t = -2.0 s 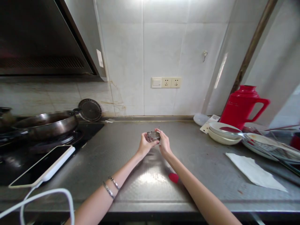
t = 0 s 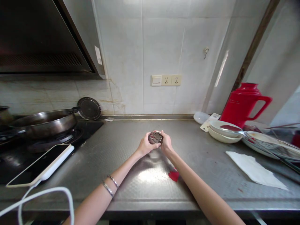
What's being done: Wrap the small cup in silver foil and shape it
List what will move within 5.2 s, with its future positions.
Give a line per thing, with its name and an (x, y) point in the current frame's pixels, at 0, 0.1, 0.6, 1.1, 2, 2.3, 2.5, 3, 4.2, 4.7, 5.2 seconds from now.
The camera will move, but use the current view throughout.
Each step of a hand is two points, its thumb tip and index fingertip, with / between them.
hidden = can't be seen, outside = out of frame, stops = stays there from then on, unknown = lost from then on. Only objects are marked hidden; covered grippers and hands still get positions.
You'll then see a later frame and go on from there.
left hand: (161, 145)/(154, 134) (160, 144)/(152, 135) (159, 142)/(148, 133) (159, 143)/(153, 132) (158, 141)/(148, 133) (161, 147)/(154, 132) (161, 147)/(157, 134) (160, 147)/(154, 132) (161, 146)/(154, 133) (159, 142)/(149, 133) (162, 146)/(157, 134)

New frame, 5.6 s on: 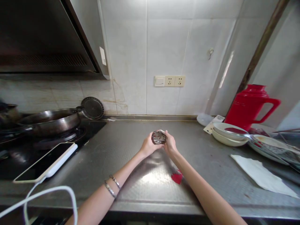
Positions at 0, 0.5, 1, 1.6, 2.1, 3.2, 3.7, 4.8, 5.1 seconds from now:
left hand: (164, 147)/(157, 133) (162, 145)/(158, 134) (164, 148)/(160, 134) (163, 146)/(152, 133) (164, 146)/(160, 133) (165, 150)/(157, 132) (164, 144)/(150, 128) (164, 147)/(154, 136) (162, 143)/(151, 135)

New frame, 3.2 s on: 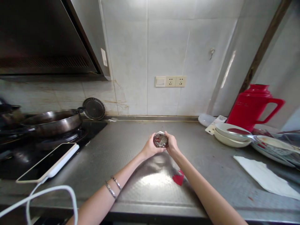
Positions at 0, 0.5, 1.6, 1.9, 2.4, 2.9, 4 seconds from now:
left hand: (166, 150)/(158, 132) (165, 145)/(151, 129) (165, 147)/(155, 137) (164, 144)/(152, 135) (165, 148)/(159, 133) (167, 151)/(160, 135) (166, 151)/(162, 135)

